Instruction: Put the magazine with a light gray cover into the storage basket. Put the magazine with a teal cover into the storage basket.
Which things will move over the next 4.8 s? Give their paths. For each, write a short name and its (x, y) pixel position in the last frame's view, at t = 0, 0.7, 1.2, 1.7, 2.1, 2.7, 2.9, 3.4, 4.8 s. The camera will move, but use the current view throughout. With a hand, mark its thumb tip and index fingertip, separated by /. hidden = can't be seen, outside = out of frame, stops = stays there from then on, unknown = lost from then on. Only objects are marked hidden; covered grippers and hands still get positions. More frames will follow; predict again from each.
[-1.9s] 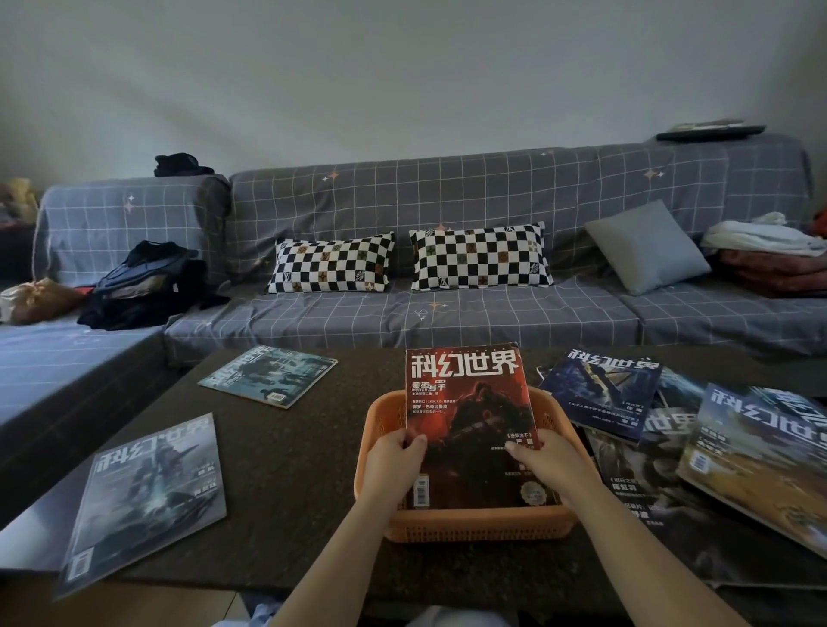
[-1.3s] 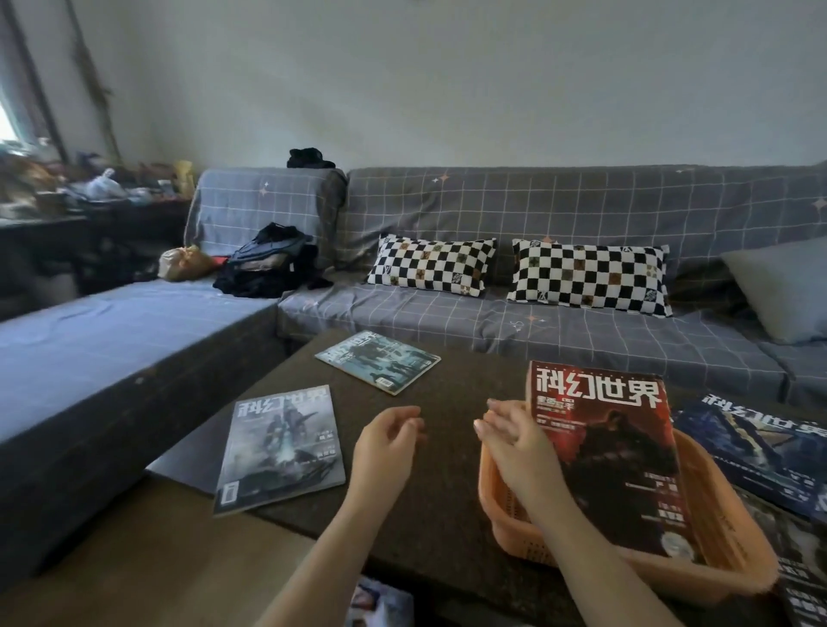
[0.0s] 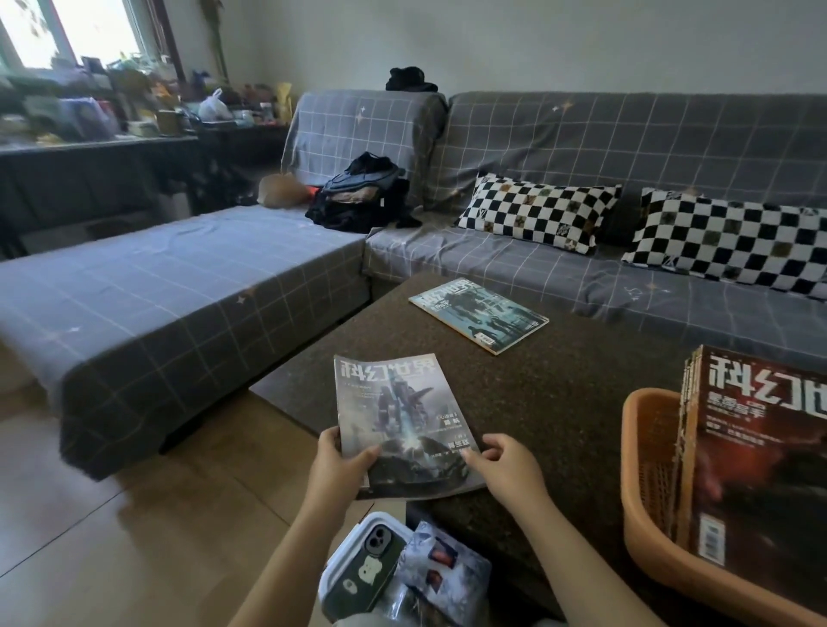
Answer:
light gray cover magazine: (403, 420) (579, 417) (823, 483) outside outside outside stops
teal cover magazine: (478, 314) (478, 314) (478, 314) (478, 314) (478, 314) (478, 314) (478, 314) (478, 314) (479, 353)
left hand: (379, 444)/(352, 429) (523, 453)/(482, 400) (743, 485)/(694, 414) (734, 486)/(714, 445) (717, 482)/(725, 480) (656, 392)/(625, 362) (571, 341)/(550, 326) (486, 320)/(462, 314) (440, 391)/(434, 369)
right hand: (461, 447)/(484, 433) (644, 471)/(643, 454) outside outside outside (819, 442)/outside (672, 348)/(687, 318) (536, 312)/(546, 301) (518, 397)/(542, 386)

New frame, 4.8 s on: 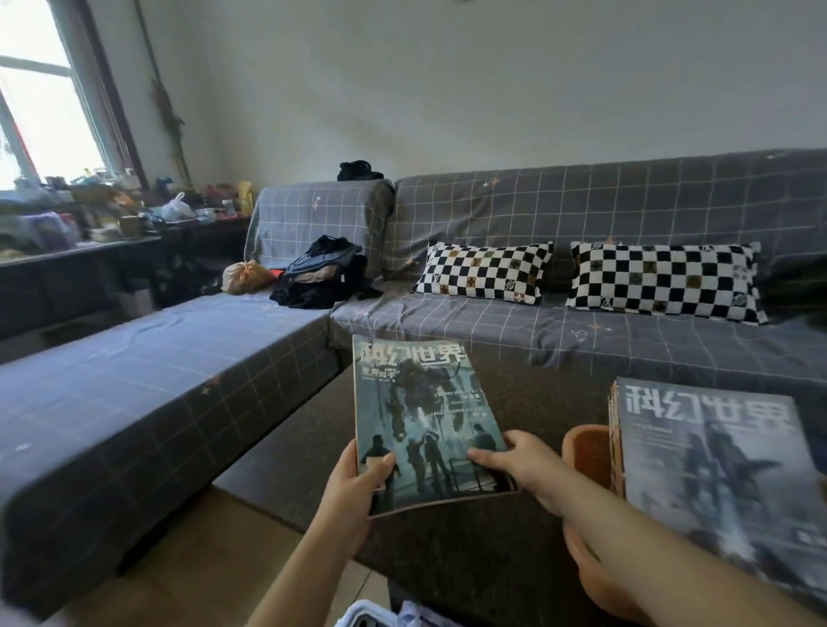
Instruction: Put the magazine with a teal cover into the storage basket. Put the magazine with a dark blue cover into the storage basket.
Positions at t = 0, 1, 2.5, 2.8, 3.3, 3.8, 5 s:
teal cover magazine: (424, 416) (752, 487) (712, 495) (706, 494) (701, 489) (683, 446) (683, 446)
left hand: (391, 457)/(385, 437) (699, 515)/(688, 481) (664, 502)/(650, 480) (661, 502)/(647, 484) (669, 502)/(620, 477) (797, 498)/(746, 440) outside/(807, 434)
right hand: (464, 452)/(490, 438) outside (785, 541)/(777, 551) (767, 518)/(775, 527) (772, 514)/(769, 522) outside outside

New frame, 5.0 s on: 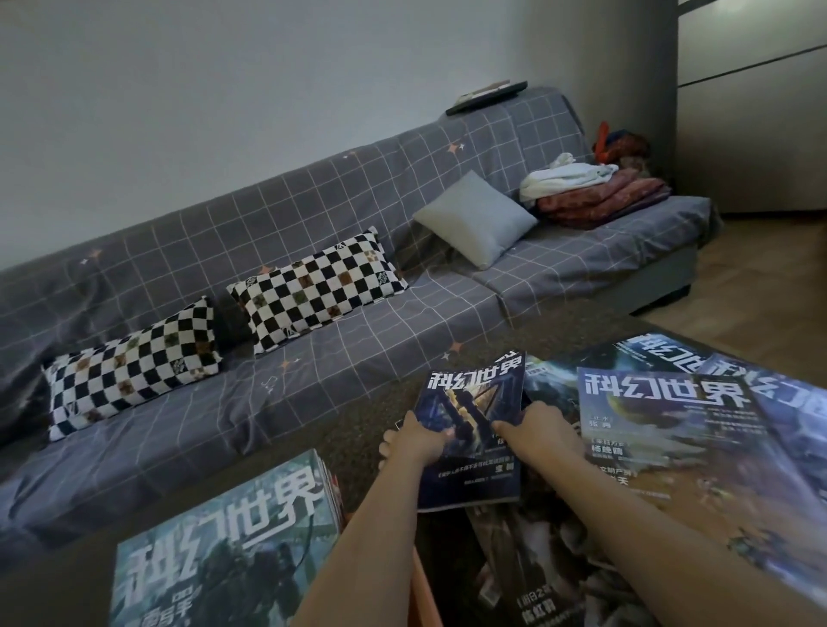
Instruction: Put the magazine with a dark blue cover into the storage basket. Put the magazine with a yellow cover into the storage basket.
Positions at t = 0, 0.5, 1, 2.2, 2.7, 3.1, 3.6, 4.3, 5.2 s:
dark blue cover magazine: (470, 429) (518, 391) (408, 519) outside outside outside stops
yellow cover magazine: (698, 465) (698, 465) (698, 465) (698, 465) (698, 465) (698, 465) (698, 465) (698, 500) (508, 537)
left hand: (449, 426)/(409, 411) (447, 406)/(434, 389) (288, 564)/(284, 528) outside outside outside (563, 556)/(538, 500) (626, 582)/(626, 563) outside
right hand: (495, 420)/(522, 430) (578, 384)/(592, 375) (502, 496)/(514, 458) outside outside outside/(380, 591) (686, 590)/(675, 541) outside outside

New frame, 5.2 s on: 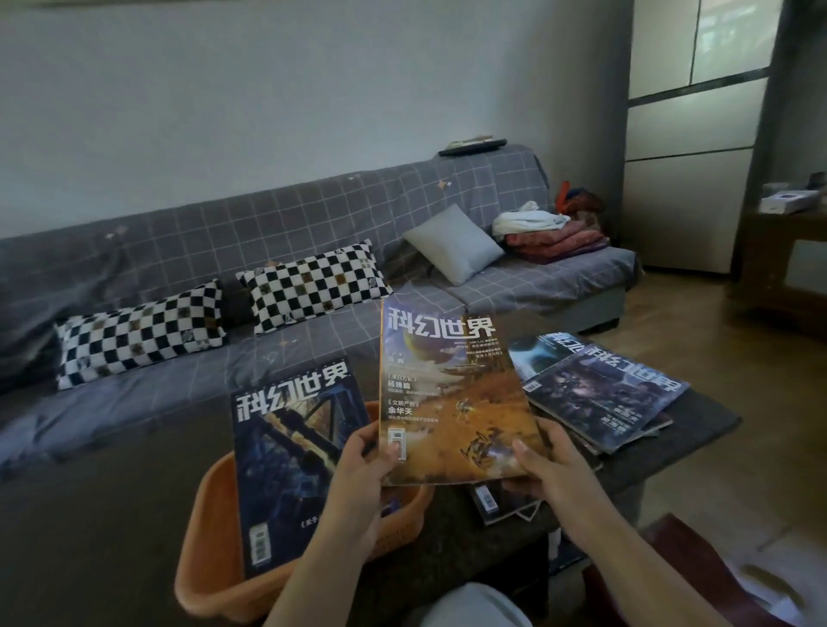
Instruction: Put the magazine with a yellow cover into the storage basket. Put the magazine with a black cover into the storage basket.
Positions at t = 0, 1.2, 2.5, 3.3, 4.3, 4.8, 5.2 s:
yellow cover magazine: (452, 390) (319, 454) (291, 445) stops
black cover magazine: (605, 393) (605, 393) (605, 393) (605, 393) (540, 383) (365, 405) (312, 432)
left hand: (395, 444)/(391, 428) (240, 498)/(226, 480) (408, 435)/(391, 408) (532, 382)/(515, 369) (474, 422)/(472, 415) (303, 468)/(299, 455) (266, 493)/(253, 492)
right hand: (511, 442)/(515, 422) (363, 463)/(376, 430) (478, 427)/(473, 415) (592, 429)/(603, 416) (579, 432)/(595, 404) (406, 446)/(423, 409) (359, 462)/(368, 405)

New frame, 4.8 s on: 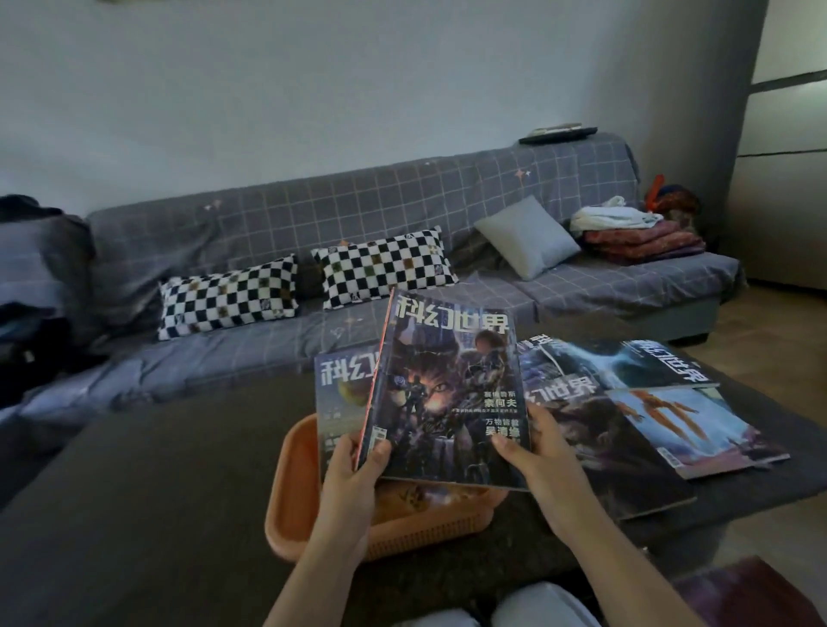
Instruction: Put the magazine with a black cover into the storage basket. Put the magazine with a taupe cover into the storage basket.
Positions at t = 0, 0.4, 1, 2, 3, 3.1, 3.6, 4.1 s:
black cover magazine: (450, 388) (396, 407) (387, 425) stops
taupe cover magazine: (607, 446) (607, 446) (607, 446) (607, 446) (604, 442) (605, 447) (627, 425) (455, 400)
left hand: (386, 440)/(382, 427) (349, 457)/(337, 455) (330, 464)/(317, 461) (388, 450)/(355, 408) (556, 476)/(544, 462) (558, 482)/(534, 471) (550, 462)/(542, 437) (388, 442)/(384, 421)
right hand: (489, 435)/(507, 400) (438, 443)/(450, 389) (431, 456)/(438, 420) (460, 449)/(471, 412) (674, 495)/(675, 467) (679, 502)/(689, 472) (702, 507)/(701, 490) (533, 452)/(528, 426)

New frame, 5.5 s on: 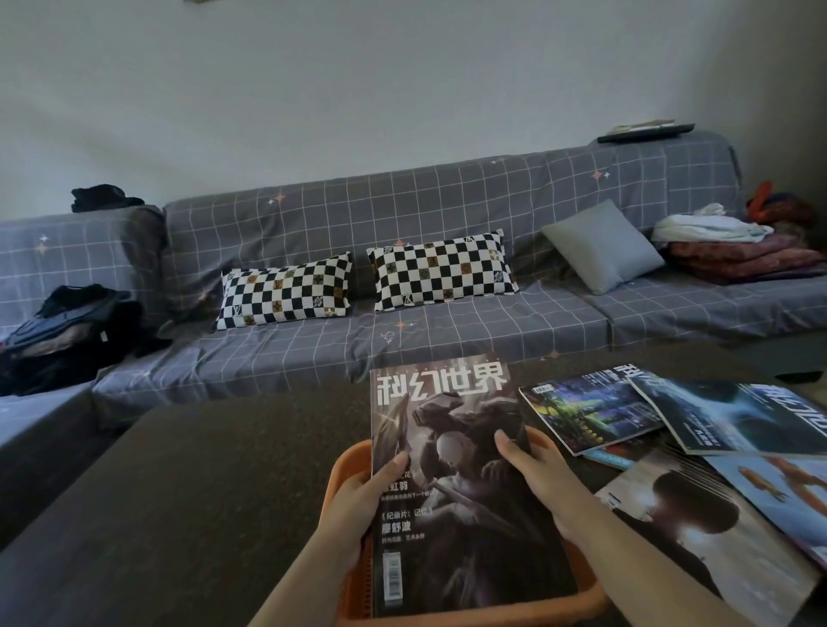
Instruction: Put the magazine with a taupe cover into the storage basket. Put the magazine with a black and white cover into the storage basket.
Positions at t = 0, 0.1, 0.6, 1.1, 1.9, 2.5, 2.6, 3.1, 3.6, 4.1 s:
taupe cover magazine: (461, 478) (462, 476) (452, 448) (453, 462) (449, 453) stops
left hand: (413, 467)/(408, 468) (411, 466)/(400, 456) (408, 468)/(392, 417) (416, 466)/(386, 417) (419, 456)/(390, 421) (416, 447)/(385, 413) (412, 449)/(372, 418) (448, 500)/(446, 508) (622, 493)/(631, 486) (667, 491)/(640, 465)
right hand: (490, 432)/(487, 442) (495, 425)/(488, 437) (492, 431)/(490, 390) (482, 454)/(484, 416) (469, 467)/(478, 421) (468, 456)/(484, 417) (468, 458)/(487, 419) (512, 499)/(531, 448) (684, 528)/(679, 506) (757, 565)/(757, 548)

